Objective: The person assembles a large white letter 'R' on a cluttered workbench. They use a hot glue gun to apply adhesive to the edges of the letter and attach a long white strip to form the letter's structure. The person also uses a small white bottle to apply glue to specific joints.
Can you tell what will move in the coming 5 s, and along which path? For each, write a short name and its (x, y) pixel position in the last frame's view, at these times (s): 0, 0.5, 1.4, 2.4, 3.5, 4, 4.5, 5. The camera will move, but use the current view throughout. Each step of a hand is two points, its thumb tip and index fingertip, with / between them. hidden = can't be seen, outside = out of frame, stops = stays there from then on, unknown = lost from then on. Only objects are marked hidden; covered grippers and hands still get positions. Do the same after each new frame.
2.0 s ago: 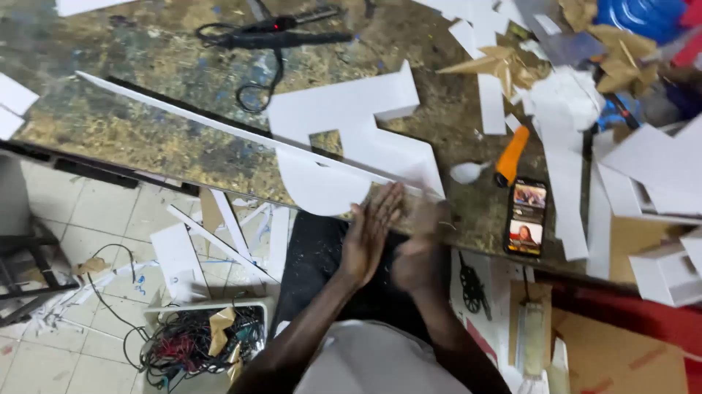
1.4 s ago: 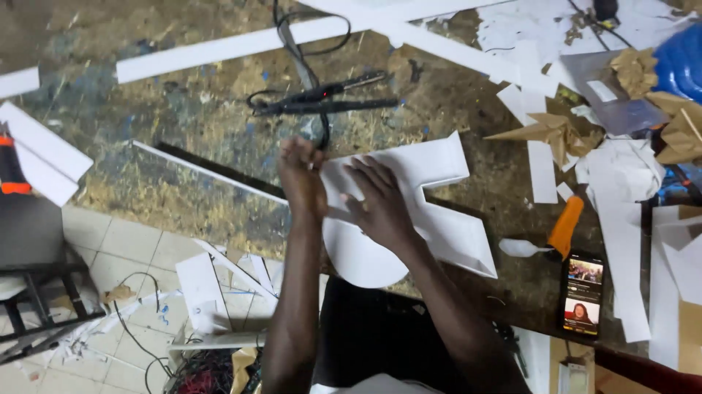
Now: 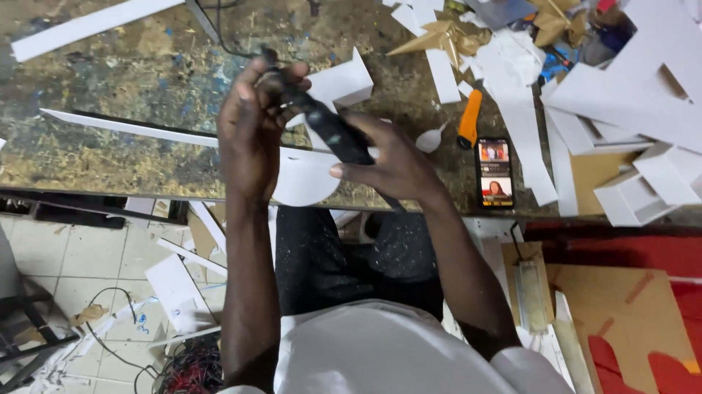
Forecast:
large white letter R: (318, 137) (320, 125) (321, 127) (320, 121) stops
black corded heating iron: (335, 131) (387, 119) (414, 109) (369, 100) (398, 131) (399, 121) (399, 118) (391, 119)
long white edging strip: (208, 141) (208, 141) (208, 141) (203, 127) (214, 140) (217, 152) stops
left hand: (246, 88)/(273, 64) (313, 77)/(325, 91) (292, 85)/(294, 97) (357, 153)/(341, 92) (337, 164)/(342, 157) (340, 157)/(349, 154) (344, 160)/(354, 145) (343, 163)/(354, 146)
right hand: (334, 173)/(334, 116) (373, 159)/(360, 111) (410, 89)/(403, 63) (338, 121)/(356, 80) (372, 155)/(387, 113) (373, 144)/(386, 105) (370, 144)/(387, 104) (364, 142)/(379, 104)

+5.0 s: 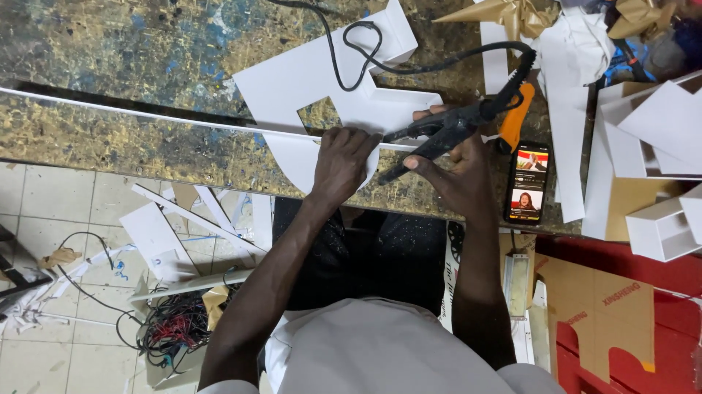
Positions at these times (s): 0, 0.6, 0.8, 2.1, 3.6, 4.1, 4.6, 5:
black corded heating iron: (444, 131) (425, 123) (422, 122) (434, 126) (463, 145) (453, 133) (446, 136) (447, 147)
long white edging strip: (214, 124) (224, 124) (222, 126) (225, 123) (245, 132) (263, 140) stops
left hand: (364, 155)/(380, 138) (367, 153)/(380, 139) (368, 153)/(379, 139) (377, 145)/(376, 138) (371, 154)/(372, 143) (374, 151)/(380, 125) stops
right hand: (408, 157)/(433, 112) (393, 154)/(416, 100) (392, 154)/(414, 98) (398, 158)/(417, 109) (407, 176)/(438, 118) (412, 168)/(444, 110) (407, 178)/(435, 104) (403, 192)/(430, 111)

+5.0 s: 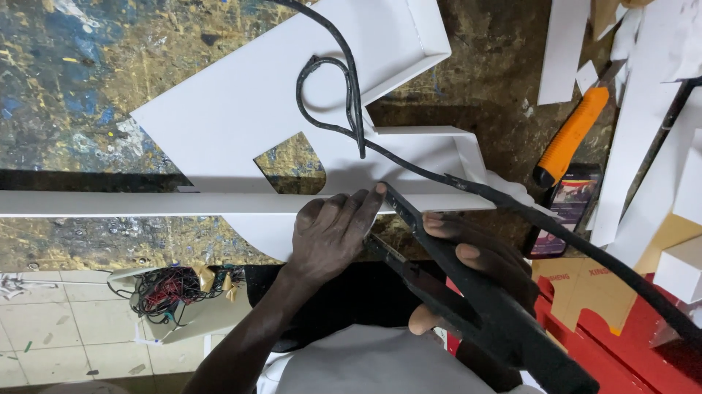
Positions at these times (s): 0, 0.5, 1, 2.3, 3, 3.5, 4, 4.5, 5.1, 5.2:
black corded heating iron: (483, 301) (479, 297) (477, 299) (473, 301) (450, 214) (433, 219) (422, 204) (430, 218) (436, 232) (437, 231)
long white edging strip: (208, 204) (208, 203) (207, 201) (200, 202) (167, 208) (160, 219) (153, 217) (149, 222) stops
left hand: (365, 204)/(379, 185) (364, 203)/(383, 185) (365, 224)/(385, 192) (361, 205)/(382, 183) (368, 213)/(378, 191) (369, 216)/(378, 193) (371, 217)/(375, 178) (369, 217)/(375, 195) stops
right hand: (411, 334)/(463, 252) (405, 315)/(465, 246) (409, 311)/(455, 250) (394, 294)/(444, 257) (386, 246)/(414, 197) (385, 273)/(408, 236) (384, 259)/(414, 216) (389, 265)/(413, 238) (391, 278)/(419, 254) (391, 278)/(418, 254)

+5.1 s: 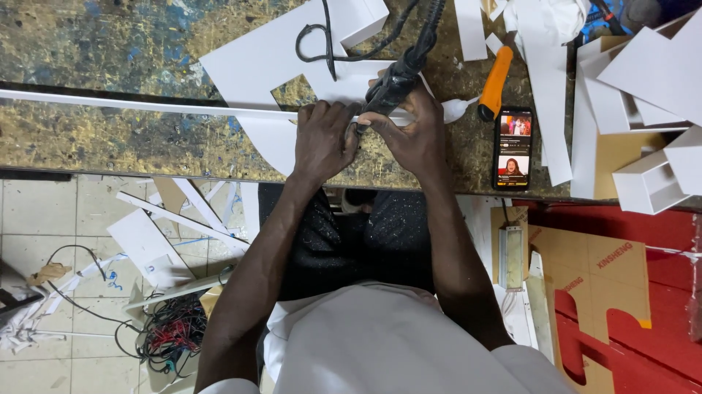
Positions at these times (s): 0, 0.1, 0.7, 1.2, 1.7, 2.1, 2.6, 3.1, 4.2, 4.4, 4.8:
large white letter R: (322, 84) (322, 84) (322, 84) (322, 84) (322, 84) (327, 86) (306, 84) stops
black corded heating iron: (392, 88) (392, 87) (395, 82) outside outside (438, 8) stops
long white edging strip: (203, 109) (203, 109) (203, 293) (294, 232) (317, 237) (311, 239) (187, 268) (273, 255) (283, 255) (285, 253) (288, 246)
left hand: (354, 125)/(359, 109) (353, 125)/(359, 109) (337, 157)/(343, 141) (352, 148)/(356, 137) (363, 142)/(365, 133) (364, 144)/(360, 132) (320, 141)/(321, 132) (324, 148)/(324, 138) (321, 144)/(323, 132) (322, 141)/(323, 135) (329, 132)/(325, 143)
right hand: (362, 111)/(379, 90) (363, 111)/(378, 90) (360, 114)/(374, 87) outside outside (399, 90)/(403, 60) (382, 114)/(385, 84) (355, 131)/(336, 122) (358, 137)/(333, 127) stops

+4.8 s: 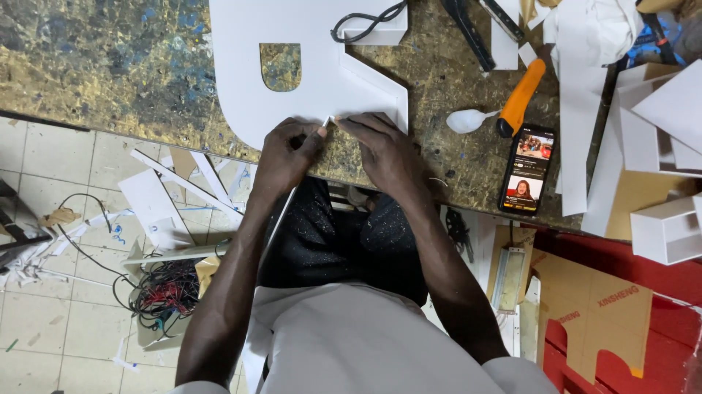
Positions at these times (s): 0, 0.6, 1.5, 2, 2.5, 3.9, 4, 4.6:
large white letter R: (318, 72) (316, 69) (314, 52) (313, 52) (312, 55) (322, 70) (323, 74) (318, 75)
long white edging strip: (272, 235) (278, 221) (315, 135) (314, 131) (314, 131) (284, 203) (284, 209) (287, 211)
small white glue bottle: (465, 120) (466, 117) (328, 66) (326, 73) (327, 72) (427, 115) (441, 138) (466, 127)
left hand: (331, 126)/(326, 136) (325, 122)/(321, 133) (325, 129)/(305, 128) (321, 130)/(304, 126) (320, 132)/(305, 126) (325, 131)/(311, 139) (323, 133)/(309, 141) (318, 130)/(304, 136)
right hand: (361, 139)/(337, 121) (454, 114)/(477, 97) (306, 70)/(321, 62) (305, 83)/(319, 73) (306, 81)/(322, 73) (418, 125)/(440, 113) (430, 146)/(444, 124) (459, 129)/(481, 110)

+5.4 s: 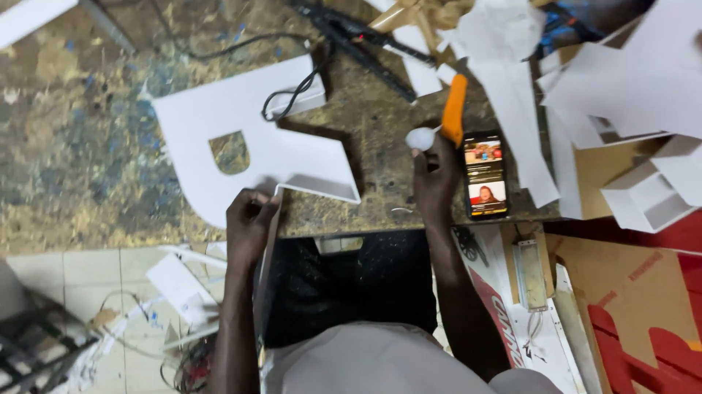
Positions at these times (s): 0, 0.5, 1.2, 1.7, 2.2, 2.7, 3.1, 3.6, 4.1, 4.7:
large white letter R: (265, 148) (256, 144) (254, 144) (256, 144) (260, 143) (257, 146) (268, 146) (252, 146) stops
long white edging strip: (263, 290) (253, 285) (251, 290) (253, 285) (249, 267) (248, 267) (235, 266) (116, 324) (99, 307) (99, 282)
left hand: (276, 198)/(268, 204) (277, 193)/(270, 200) (274, 192)/(274, 178) (273, 193)/(279, 175) (274, 195)/(281, 179) (275, 192)/(277, 182) (274, 197)/(271, 187) (232, 199)/(238, 194) (234, 207)/(233, 198) (236, 207)/(235, 201)
right hand: (415, 153)/(430, 135) (303, 183)/(293, 179) (290, 183)/(289, 187) (277, 120)/(264, 107) (335, 98)/(326, 94) (348, 138)/(335, 127) (338, 159)/(325, 146) (315, 183)/(299, 165) (287, 191)/(276, 176) (247, 203)/(231, 186)

